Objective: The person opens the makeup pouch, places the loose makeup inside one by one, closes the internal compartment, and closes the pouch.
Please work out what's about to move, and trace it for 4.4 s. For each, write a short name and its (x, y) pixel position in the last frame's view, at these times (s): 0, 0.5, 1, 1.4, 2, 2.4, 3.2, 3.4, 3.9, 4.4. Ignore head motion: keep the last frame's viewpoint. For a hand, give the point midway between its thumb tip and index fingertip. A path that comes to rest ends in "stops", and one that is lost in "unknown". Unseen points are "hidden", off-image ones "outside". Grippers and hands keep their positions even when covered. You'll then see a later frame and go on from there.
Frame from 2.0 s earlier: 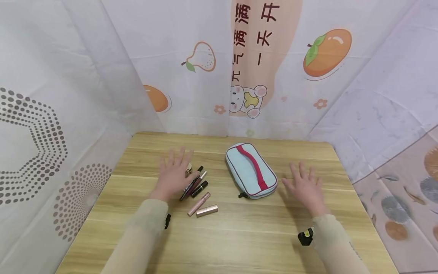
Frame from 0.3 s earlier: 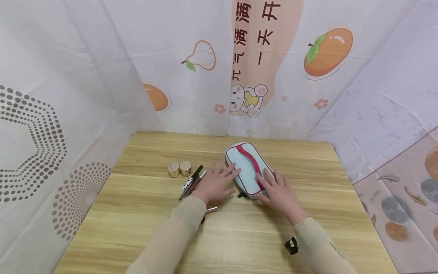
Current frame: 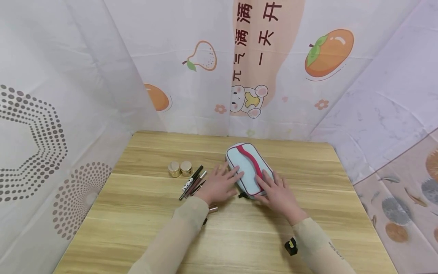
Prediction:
light blue makeup pouch with red handle: (250, 171) (250, 171) (246, 172) (242, 173) (240, 173) stops
right hand: (255, 188) (254, 190) (253, 191) (252, 192) (258, 188) (265, 183) (263, 192) (260, 194) (254, 196) (250, 197)

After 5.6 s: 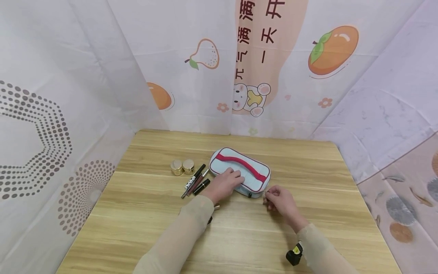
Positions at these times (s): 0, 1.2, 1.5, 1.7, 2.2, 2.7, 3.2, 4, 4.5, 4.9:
left hand: (238, 185) (236, 187) (244, 195) (251, 201) (252, 202) (247, 202) (242, 202) (236, 199) (230, 197) (226, 197)
right hand: (266, 196) (272, 198) (271, 201) (271, 202) (269, 206) (267, 208) (268, 206) (271, 204) stops

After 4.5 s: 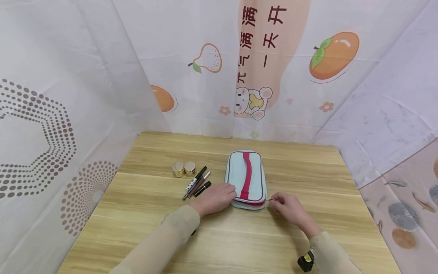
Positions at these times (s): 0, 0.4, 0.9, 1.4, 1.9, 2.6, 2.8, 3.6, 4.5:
left hand: (231, 199) (227, 199) (224, 195) (234, 199) (253, 203) (247, 202) (246, 202) (241, 201) (234, 196)

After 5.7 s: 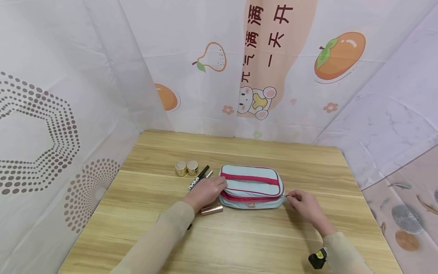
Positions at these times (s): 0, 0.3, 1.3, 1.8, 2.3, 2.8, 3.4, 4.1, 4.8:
left hand: (222, 188) (221, 188) (265, 202) (265, 199) (261, 203) (258, 208) (258, 212) stops
right hand: (288, 200) (287, 201) (285, 203) (285, 202) (290, 198) (288, 191) (284, 182) (275, 174) (272, 172)

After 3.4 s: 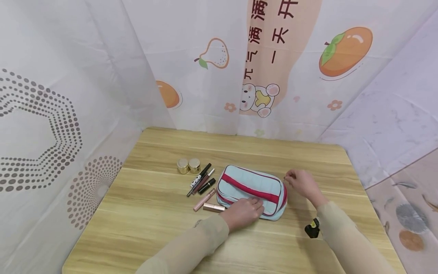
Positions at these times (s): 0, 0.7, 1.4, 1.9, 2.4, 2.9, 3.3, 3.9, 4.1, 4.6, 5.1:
left hand: (260, 211) (260, 211) (259, 212) (259, 212) (260, 211) (254, 210) (238, 204) (221, 198) (220, 197) (220, 194) (222, 189)
right hand: (286, 180) (277, 173) (274, 170) (272, 170) (276, 171) (281, 179) (275, 188) (269, 206) (269, 205) (270, 202) (273, 197)

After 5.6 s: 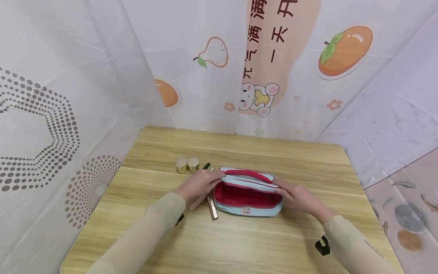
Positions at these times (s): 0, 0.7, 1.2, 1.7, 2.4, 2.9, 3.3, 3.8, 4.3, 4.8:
light blue makeup pouch with red handle: (248, 192) (249, 190) (249, 187) (249, 185) stops
left hand: (222, 181) (224, 165) (225, 158) (224, 153) (223, 150) stops
right hand: (274, 189) (278, 171) (279, 165) (279, 161) (293, 152) (265, 165) (256, 164) (258, 166) (269, 166) (269, 168)

